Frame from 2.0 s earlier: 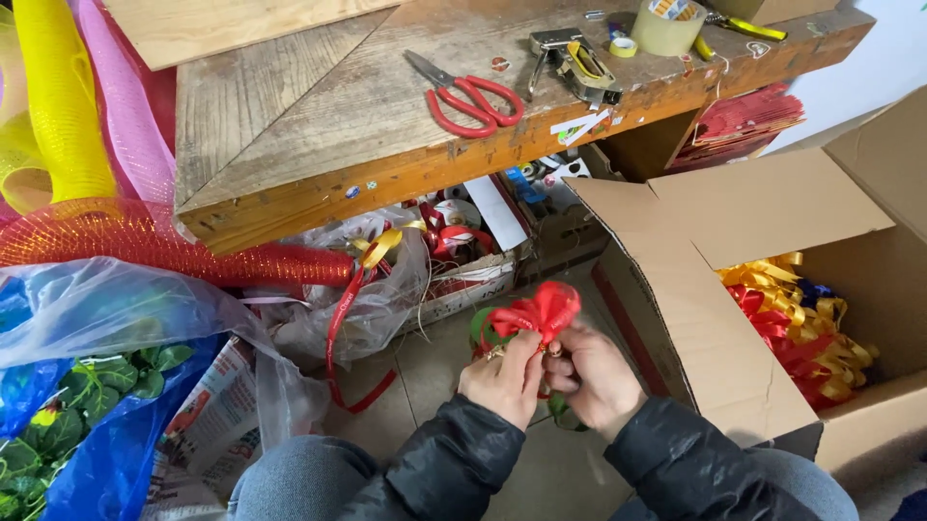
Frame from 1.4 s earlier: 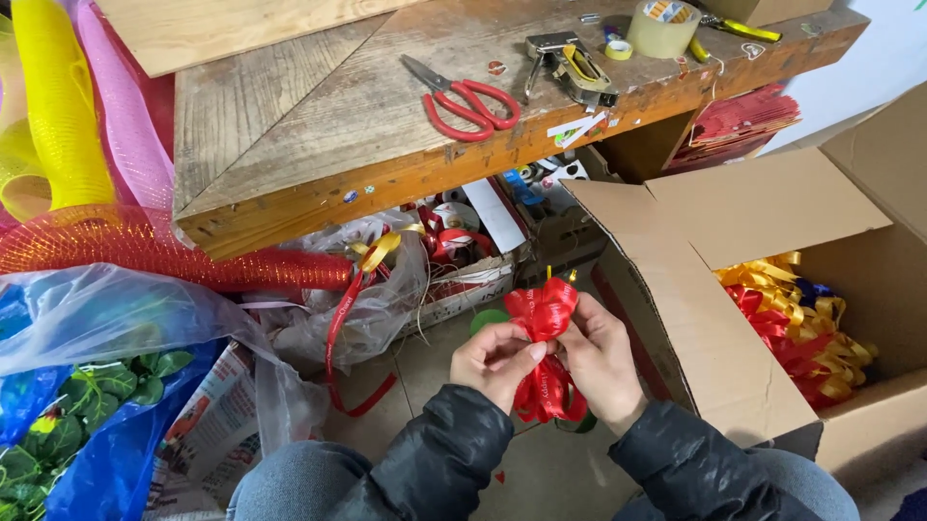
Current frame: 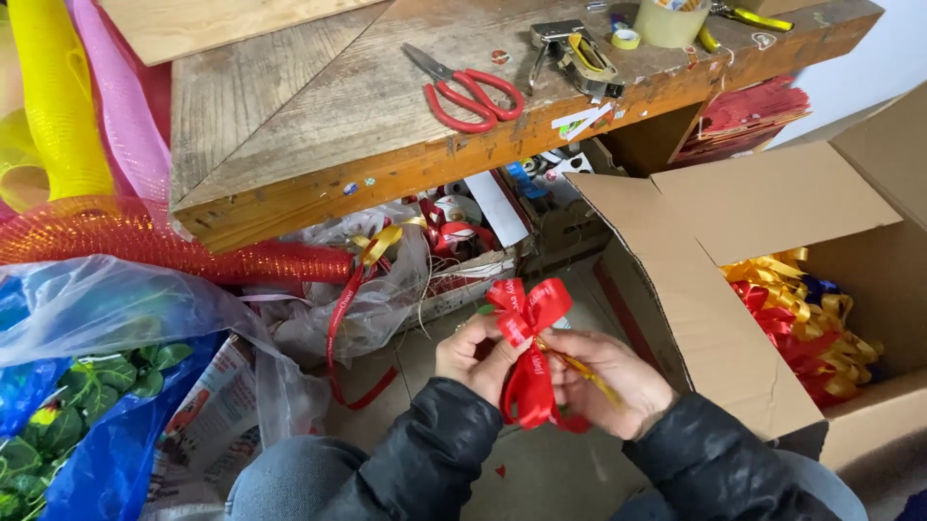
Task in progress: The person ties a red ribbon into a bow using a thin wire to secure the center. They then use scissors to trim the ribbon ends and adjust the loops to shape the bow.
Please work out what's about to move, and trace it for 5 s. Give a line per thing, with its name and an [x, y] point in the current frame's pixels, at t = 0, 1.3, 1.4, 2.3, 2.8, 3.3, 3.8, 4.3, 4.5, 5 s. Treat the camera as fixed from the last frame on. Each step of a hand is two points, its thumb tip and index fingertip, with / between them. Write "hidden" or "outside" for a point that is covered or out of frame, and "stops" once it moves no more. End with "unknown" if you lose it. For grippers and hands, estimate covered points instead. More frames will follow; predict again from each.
large open HURA cardboard box: [785, 307] [785, 307] [785, 307] [785, 307] [843, 287] [851, 311] [839, 305] [829, 305] [836, 304] [818, 303]
thin gold wire tie: [577, 366] [530, 342] [527, 340] hidden hidden hidden hidden hidden hidden hidden
left hand: [524, 334]/[522, 331] [519, 332]/[513, 333] [515, 329]/[509, 333] [515, 331]/[510, 338] [520, 338]/[515, 339] [516, 335]/[511, 337] [517, 332]/[512, 333] [522, 330]/[515, 326] [532, 331]/[525, 328] [520, 331]/[517, 309]
right hand: [546, 330]/[548, 347] [536, 349]/[537, 341] [540, 347]/[537, 335] [743, 298]/[742, 301] [679, 376]/[674, 382] [809, 410]/[805, 403] [817, 362]/[813, 363] [795, 369]/[791, 379] [788, 364]/[784, 373] [552, 386]/[561, 308]

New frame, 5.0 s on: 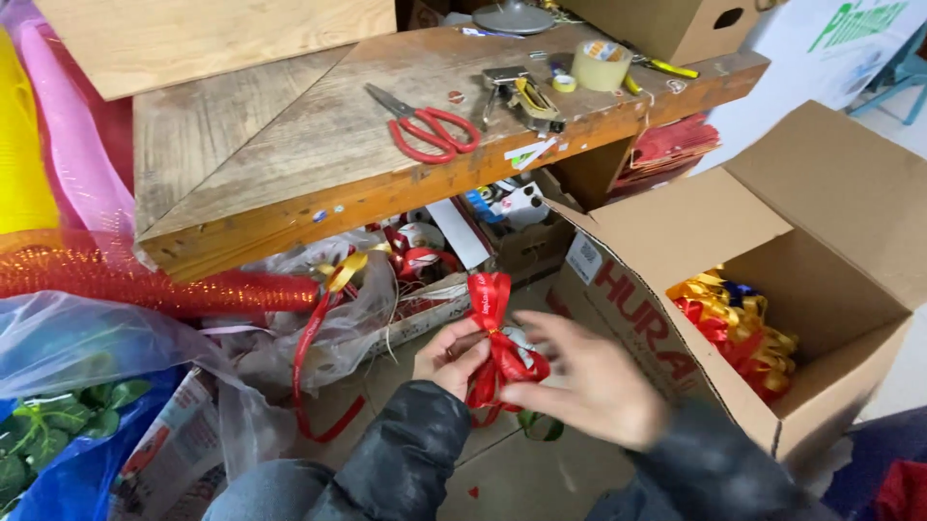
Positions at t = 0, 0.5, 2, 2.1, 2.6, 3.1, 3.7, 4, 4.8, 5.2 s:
red ribbon bow: [495, 340] [521, 347] [515, 367] [505, 359] [517, 358] [530, 339] [515, 359] [511, 366] [510, 360] [536, 331]
left hand: [485, 344]/[481, 324] [514, 356]/[511, 339] [531, 369]/[510, 349] [521, 357]/[499, 337] [524, 368]/[504, 343] [492, 340]/[476, 319] [496, 359]/[476, 331] [519, 361]/[502, 341] [514, 357]/[496, 336] [484, 350]/[458, 310]
right hand: [516, 388]/[521, 318] [522, 317]/[512, 307] [539, 338]/[525, 303] [537, 344]/[527, 295] [517, 341]/[521, 339] [533, 323]/[532, 316] [514, 342]/[519, 341] [507, 346]/[512, 345] [515, 360]/[515, 340] [546, 314]/[542, 303]

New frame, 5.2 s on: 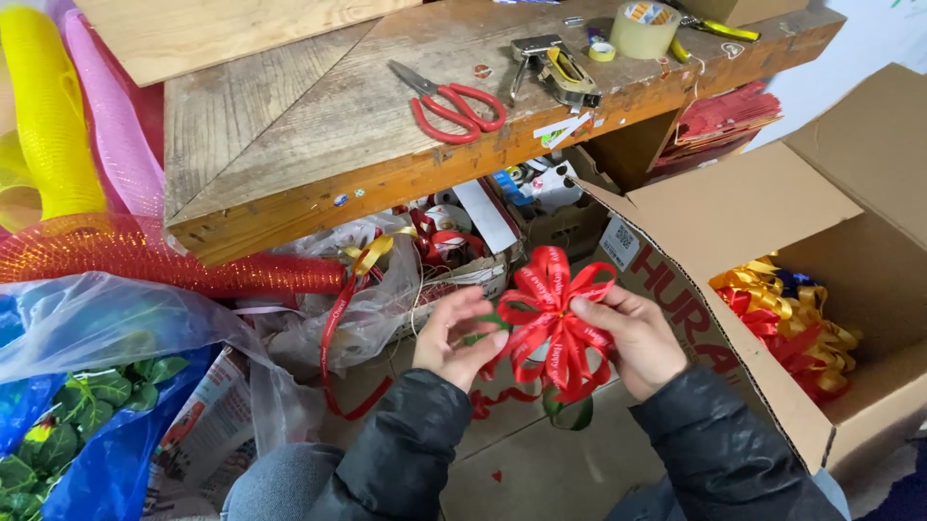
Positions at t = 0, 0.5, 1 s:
red ribbon bow: [559, 318] [617, 287] [455, 335]
left hand: [503, 336]/[478, 294] [511, 380]/[507, 356] [456, 297]/[467, 264]
right hand: [570, 302]/[567, 289] [638, 278]/[635, 260] [556, 234]/[551, 226]

